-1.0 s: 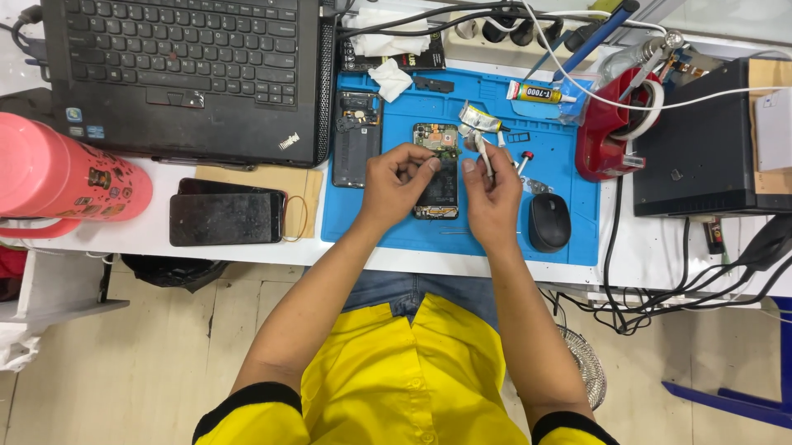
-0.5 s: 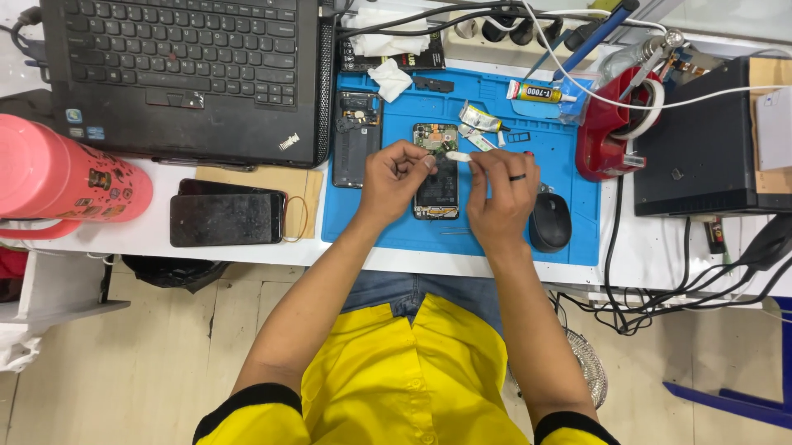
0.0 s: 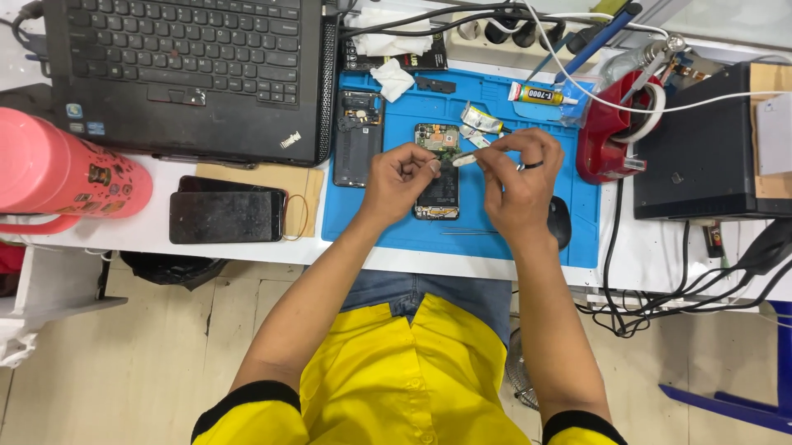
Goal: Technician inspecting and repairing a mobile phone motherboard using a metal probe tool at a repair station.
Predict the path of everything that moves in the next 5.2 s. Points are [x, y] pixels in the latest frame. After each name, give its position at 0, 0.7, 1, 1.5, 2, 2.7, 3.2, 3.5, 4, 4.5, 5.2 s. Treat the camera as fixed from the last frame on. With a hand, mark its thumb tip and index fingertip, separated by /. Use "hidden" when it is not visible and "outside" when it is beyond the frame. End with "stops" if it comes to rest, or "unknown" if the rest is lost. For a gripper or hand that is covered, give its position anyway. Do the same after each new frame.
small green circuit board: [447, 158] [444, 159] [440, 158] [443, 157] [441, 156] [440, 158] [445, 157] [448, 155] [448, 158] [437, 154] [431, 151]
small white-headed cleaning brush: [468, 159] [460, 157] [452, 153] [467, 165] [461, 161] [452, 163] [460, 156] [495, 148] [476, 151] [459, 153] [443, 157]
left hand: [432, 166]/[435, 165] [431, 164]/[435, 166] [430, 167]/[433, 168] [426, 161]/[432, 163] [427, 161]/[429, 164] [430, 162]/[434, 162] [432, 162]/[438, 162] [433, 162]/[438, 162] [438, 165]/[441, 151] [428, 157]/[428, 149] [423, 153]/[425, 147]
right hand: [481, 150]/[474, 160] [472, 161]/[467, 161] [463, 164]/[457, 161] [478, 168]/[471, 167] [474, 166]/[468, 165] [473, 158]/[459, 164] [472, 156]/[460, 159] [506, 152]/[494, 150] [466, 159]/[462, 158] [462, 168]/[456, 143] [456, 168]/[446, 162]

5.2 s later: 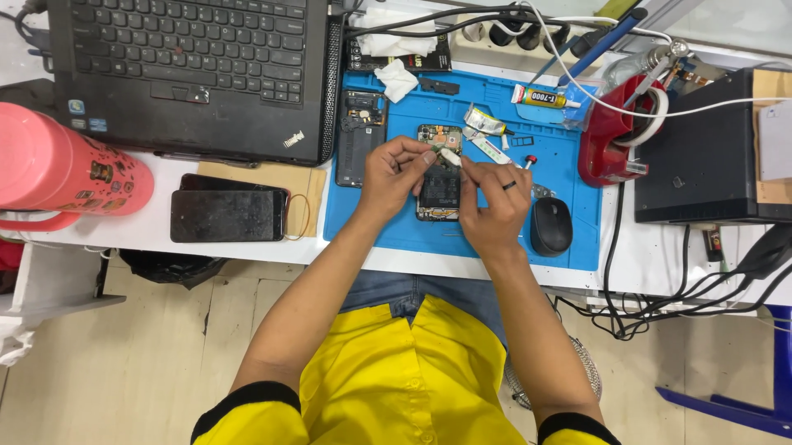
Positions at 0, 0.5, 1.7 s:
small white-headed cleaning brush: [454, 159] [449, 165] [470, 165]

